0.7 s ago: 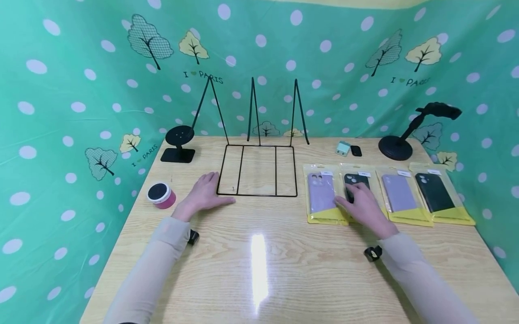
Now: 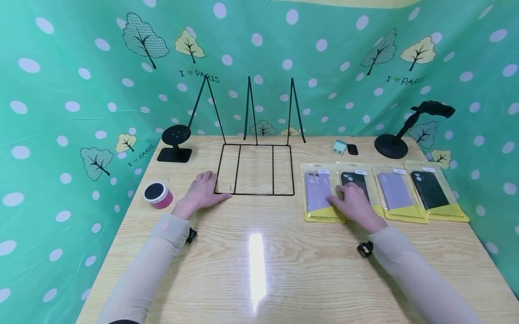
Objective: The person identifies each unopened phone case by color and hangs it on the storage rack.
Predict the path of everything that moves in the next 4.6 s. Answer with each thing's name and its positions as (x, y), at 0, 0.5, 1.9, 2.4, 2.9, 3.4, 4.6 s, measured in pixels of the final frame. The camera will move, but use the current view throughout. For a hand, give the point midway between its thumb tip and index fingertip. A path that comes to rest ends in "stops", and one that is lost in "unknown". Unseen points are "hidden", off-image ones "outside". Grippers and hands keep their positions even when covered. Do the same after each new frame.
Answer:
purple phone case in yellow packet: (319, 192) (319, 192) (317, 191) (322, 188) (313, 185) (299, 189) (254, 187)
right hand: (332, 193) (329, 201) (328, 195) (333, 190) (326, 189) (314, 195) (272, 193)

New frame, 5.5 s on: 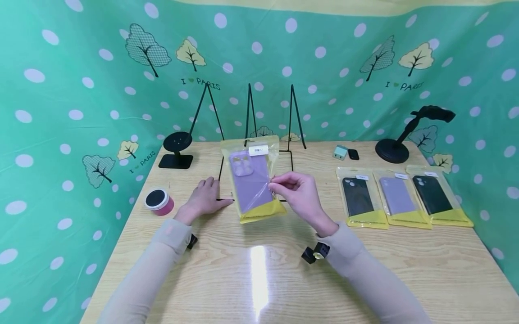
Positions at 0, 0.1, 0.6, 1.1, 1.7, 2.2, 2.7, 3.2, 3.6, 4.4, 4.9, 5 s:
purple phone case in yellow packet: (252, 180) (252, 177) (251, 159) (252, 146) (253, 134) (253, 122) (253, 121) (252, 120) stops
right hand: (268, 185) (267, 181) (264, 165) (264, 151) (264, 137) (265, 124) (263, 125) (263, 125) (270, 127) (302, 144) (323, 165) (327, 169)

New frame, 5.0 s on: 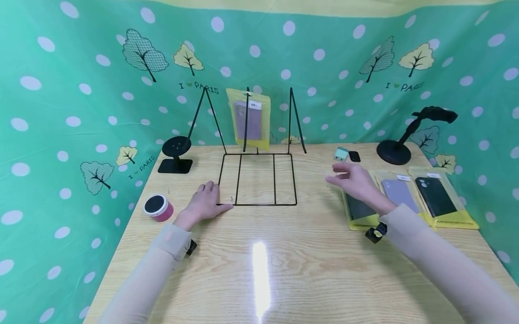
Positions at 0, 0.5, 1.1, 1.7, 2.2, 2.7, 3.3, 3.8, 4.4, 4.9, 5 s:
black phone case in yellow packet: (358, 201) (358, 201) (358, 201) (358, 201) (358, 201) (357, 199) (353, 201) (349, 193) (336, 195) (329, 198) (327, 198)
right hand: (328, 171) (346, 179) (366, 188) (368, 198) (366, 205) (366, 206) (365, 198) (363, 190) (351, 188) (342, 191) (340, 191)

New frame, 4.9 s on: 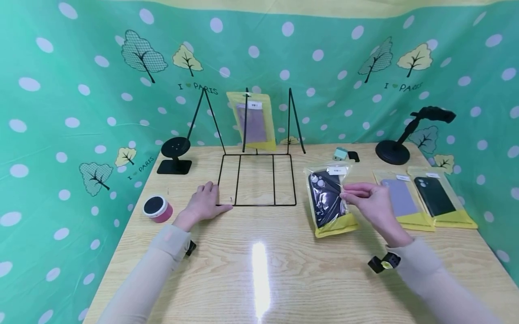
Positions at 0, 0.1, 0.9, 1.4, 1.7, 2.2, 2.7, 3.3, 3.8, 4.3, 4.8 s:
black phone case in yellow packet: (328, 198) (326, 198) (316, 199) (310, 200) (306, 197) (302, 191) (301, 185) (300, 165) (296, 152) (294, 138) (290, 132)
right hand: (342, 191) (340, 191) (333, 192) (328, 192) (325, 188) (320, 182) (317, 177) (315, 159) (309, 145) (306, 132) (301, 127)

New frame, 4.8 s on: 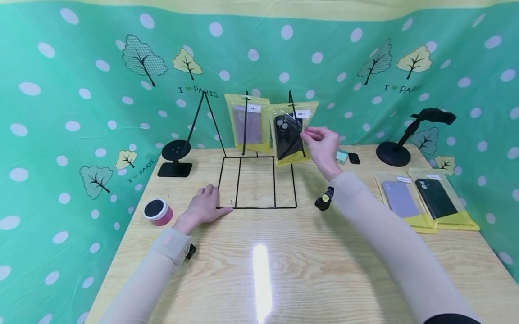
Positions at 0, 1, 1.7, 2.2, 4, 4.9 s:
right hand: (300, 129) (303, 132) (325, 144) (344, 157) (409, 213) (410, 210)

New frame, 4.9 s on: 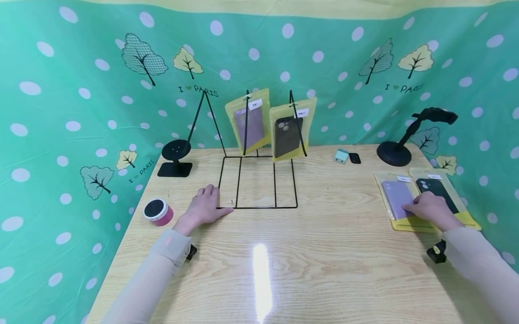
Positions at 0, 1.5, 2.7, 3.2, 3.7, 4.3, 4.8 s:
purple phone case in yellow packet: (400, 200) hidden (355, 175) (324, 187) (284, 206) (264, 204) (256, 199)

